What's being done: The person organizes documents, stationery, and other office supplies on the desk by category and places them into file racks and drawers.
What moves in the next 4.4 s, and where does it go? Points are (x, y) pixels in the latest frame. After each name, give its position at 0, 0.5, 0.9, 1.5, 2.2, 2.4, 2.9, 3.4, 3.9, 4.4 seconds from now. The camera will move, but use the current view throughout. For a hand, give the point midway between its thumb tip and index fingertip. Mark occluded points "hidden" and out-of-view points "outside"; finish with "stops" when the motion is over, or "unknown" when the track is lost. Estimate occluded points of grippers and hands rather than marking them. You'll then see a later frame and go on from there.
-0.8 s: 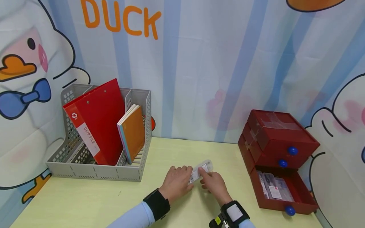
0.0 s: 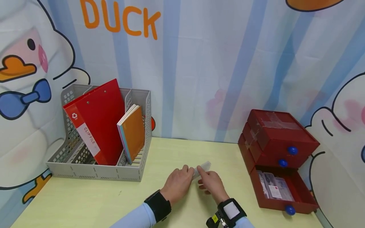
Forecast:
clear plastic case with white label: (199, 172) (203, 168) (207, 170) (228, 169) (273, 183) (282, 183) (290, 179) stops
left hand: (190, 171) (194, 174) (189, 177) (181, 177) (178, 176) unknown
right hand: (198, 166) (198, 165) (206, 166) (225, 167) (266, 177) (274, 179) (283, 181) (289, 184) (291, 186) (290, 193)

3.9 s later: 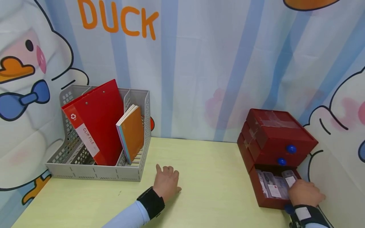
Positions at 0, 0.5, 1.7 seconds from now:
red drawer with blue knob: (282, 192) (282, 192) (277, 179)
right hand: (289, 184) (289, 191) (276, 189)

